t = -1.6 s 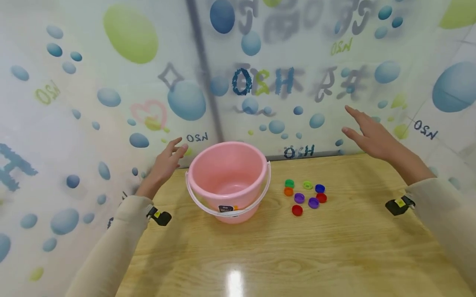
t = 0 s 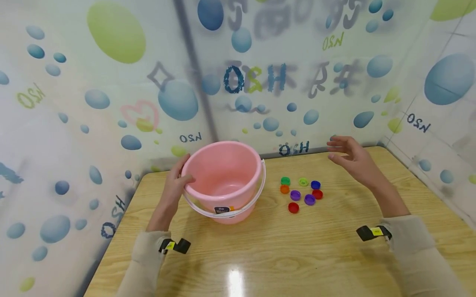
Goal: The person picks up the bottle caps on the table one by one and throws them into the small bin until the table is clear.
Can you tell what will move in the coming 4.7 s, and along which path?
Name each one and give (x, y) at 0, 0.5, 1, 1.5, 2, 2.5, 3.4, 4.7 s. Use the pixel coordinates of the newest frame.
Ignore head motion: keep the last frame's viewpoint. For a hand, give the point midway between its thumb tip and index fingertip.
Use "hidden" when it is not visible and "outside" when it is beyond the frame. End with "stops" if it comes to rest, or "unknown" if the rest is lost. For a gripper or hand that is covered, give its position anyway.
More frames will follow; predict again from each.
right hand: (326, 147) (322, 154) (321, 159) (322, 163) (323, 165) (320, 170) (313, 179) (310, 185)

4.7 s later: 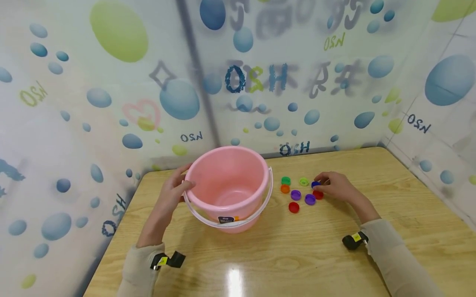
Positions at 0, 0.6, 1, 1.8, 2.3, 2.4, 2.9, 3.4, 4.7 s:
blue bottle cap: (316, 185) (316, 185) (317, 184) (323, 178) (323, 174) (323, 173) (323, 170) (323, 170) (323, 167)
right hand: (310, 185) (311, 186) (312, 184) (316, 178) (317, 175) (316, 174) (316, 171) (316, 169) (316, 166)

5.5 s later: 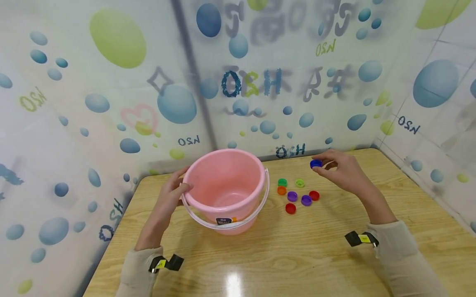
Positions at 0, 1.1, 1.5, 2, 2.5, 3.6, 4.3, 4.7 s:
blue bottle cap: (316, 164) (312, 164) (311, 165) (310, 165) (307, 166) (298, 170) (290, 166) (285, 163)
right hand: (309, 165) (305, 165) (304, 166) (303, 166) (301, 167) (293, 171) (284, 168) (279, 165)

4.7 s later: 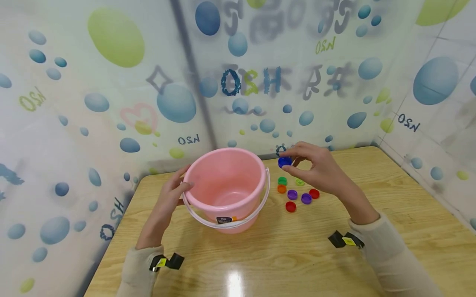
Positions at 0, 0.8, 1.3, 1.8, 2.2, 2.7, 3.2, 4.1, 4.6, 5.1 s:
blue bottle cap: (285, 162) (266, 160) (256, 157) (245, 157) (237, 155) (228, 158) (221, 152) (221, 143) (219, 145) hidden
right hand: (278, 163) (259, 162) (248, 161) (237, 161) (229, 158) (220, 161) (214, 155) (216, 146) stops

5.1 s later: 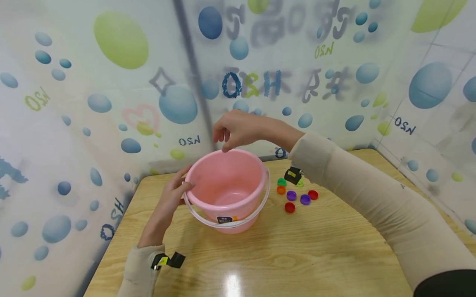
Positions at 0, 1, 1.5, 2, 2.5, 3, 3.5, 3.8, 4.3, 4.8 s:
right hand: (216, 147) (250, 150) (273, 155) (296, 158) (309, 167) (308, 172) (310, 179) (308, 186) (308, 190) (307, 192)

